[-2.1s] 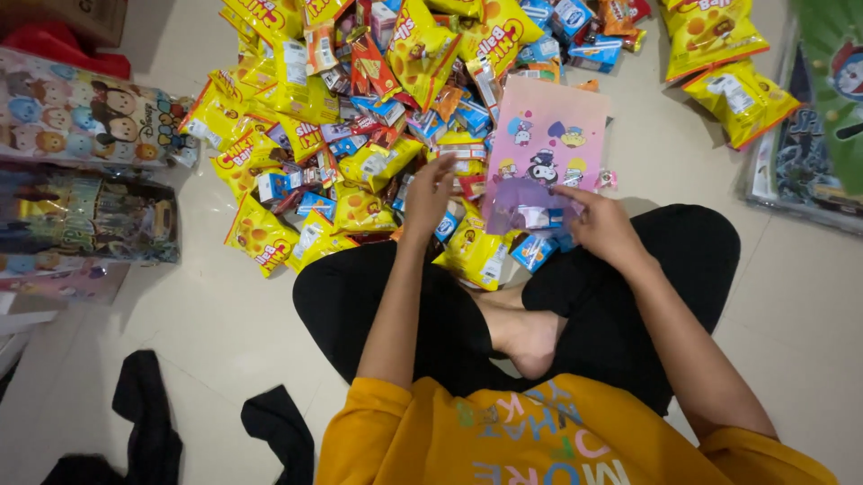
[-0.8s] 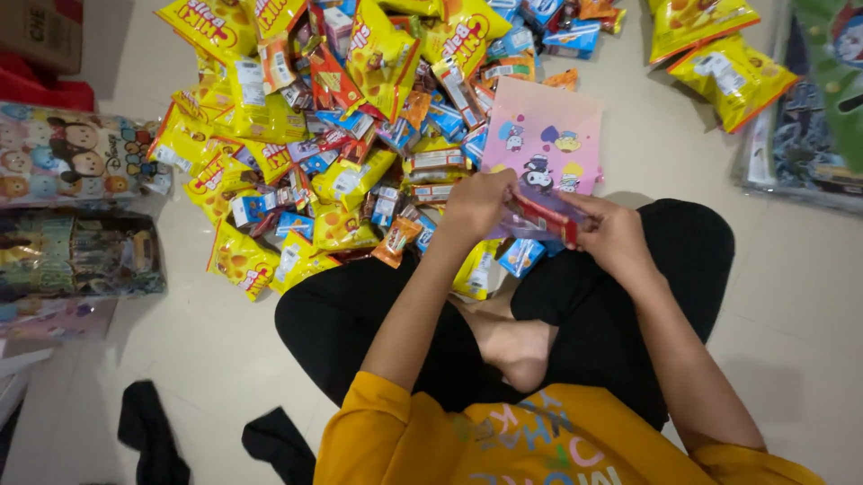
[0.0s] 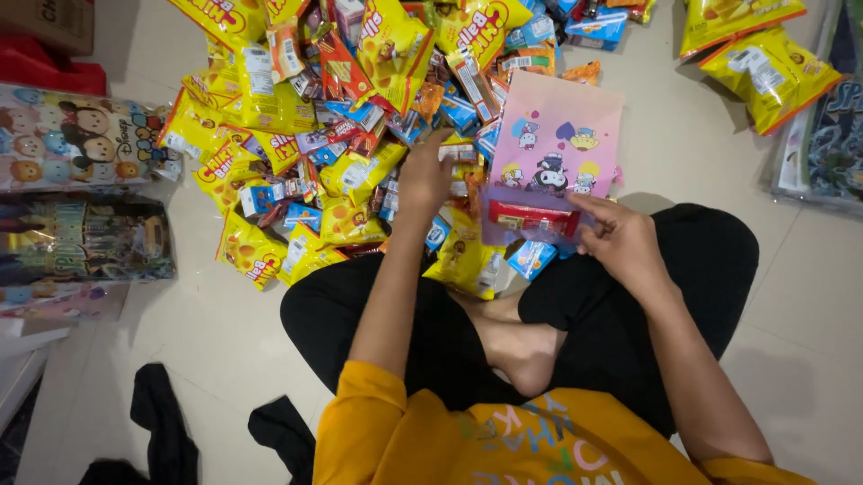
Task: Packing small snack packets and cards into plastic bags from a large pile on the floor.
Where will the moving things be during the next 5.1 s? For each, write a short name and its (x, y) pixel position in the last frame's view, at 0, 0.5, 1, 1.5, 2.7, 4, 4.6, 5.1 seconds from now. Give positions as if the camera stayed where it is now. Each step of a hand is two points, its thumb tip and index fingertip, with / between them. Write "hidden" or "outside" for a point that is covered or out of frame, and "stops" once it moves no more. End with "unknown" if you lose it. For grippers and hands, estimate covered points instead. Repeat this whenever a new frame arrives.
pink cartoon plastic bag: (554, 155) (554, 156) (558, 155) (558, 157) (560, 160) (557, 164) (545, 177) (559, 170)
orange-red snack bar: (457, 152) (463, 134) (545, 223) (543, 231) (545, 208) (532, 213) (532, 213) hidden
small orange snack packet: (405, 236) (405, 236) (405, 236) (405, 236) (405, 236) (405, 236) (416, 233) (514, 220)
left hand: (452, 161)/(456, 136) (456, 156)/(454, 142) (526, 219)/(527, 210) (526, 227)/(520, 220) (519, 204)/(527, 202) (365, 234)/(370, 218) (418, 254)/(398, 225) (520, 234)/(513, 204)
right hand: (586, 230)/(570, 196) (581, 233)/(569, 202) (586, 231)/(573, 198) (587, 237)/(573, 202) (587, 245)/(569, 201) (586, 241)/(574, 206) (578, 245)/(563, 219) (577, 244)/(568, 215)

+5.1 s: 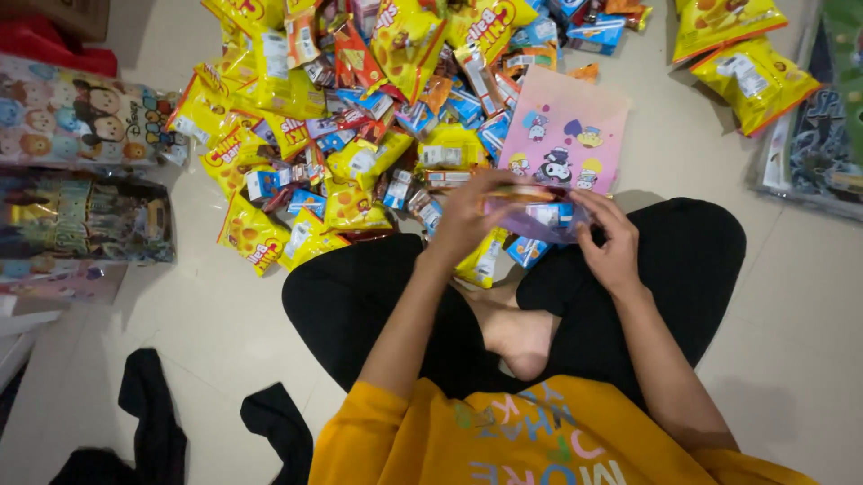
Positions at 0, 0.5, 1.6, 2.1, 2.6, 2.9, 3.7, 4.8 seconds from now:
small orange snack packet: (519, 195) (551, 195) (538, 208) (538, 208) (538, 208) (538, 208) (538, 208) hidden
yellow Chiki Balls packet: (367, 158) (367, 158) (367, 158) (367, 158) (367, 158) (367, 158) (364, 179) (563, 200)
left hand: (525, 208)/(519, 178) (534, 177)/(536, 184) (496, 212)/(498, 213) (393, 219)/(394, 202) (390, 208)/(384, 195) (382, 198)/(378, 189) (356, 185)/(350, 189) (533, 202)/(575, 166)
right hand: (577, 224)/(570, 194) (580, 220)/(577, 188) (579, 221)/(575, 187) (576, 223)/(573, 190) (577, 224)/(573, 192) (577, 225)/(574, 193) (577, 224)/(574, 191) (580, 223)/(589, 196)

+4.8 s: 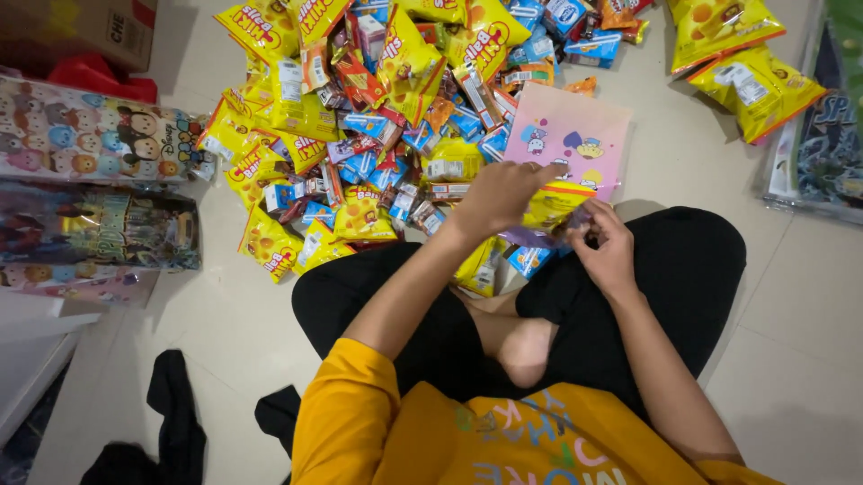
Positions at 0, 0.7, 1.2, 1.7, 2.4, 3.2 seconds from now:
pink cartoon plastic bag: (566, 159) (558, 162) (508, 196) (484, 182) (471, 205) (484, 162)
yellow Chiki Balls packet: (553, 205) (522, 200) (534, 181) hidden hidden hidden
left hand: (524, 207)/(562, 172) (478, 209)/(479, 199) (456, 179)/(452, 182) (373, 104)/(377, 110) (404, 206)/(405, 209) (462, 232)/(455, 199)
right hand: (574, 228)/(582, 201) (584, 235)/(564, 201) (602, 197)/(576, 162) (642, 127)/(619, 42) (512, 128)/(525, 75) (541, 120)/(558, 127)

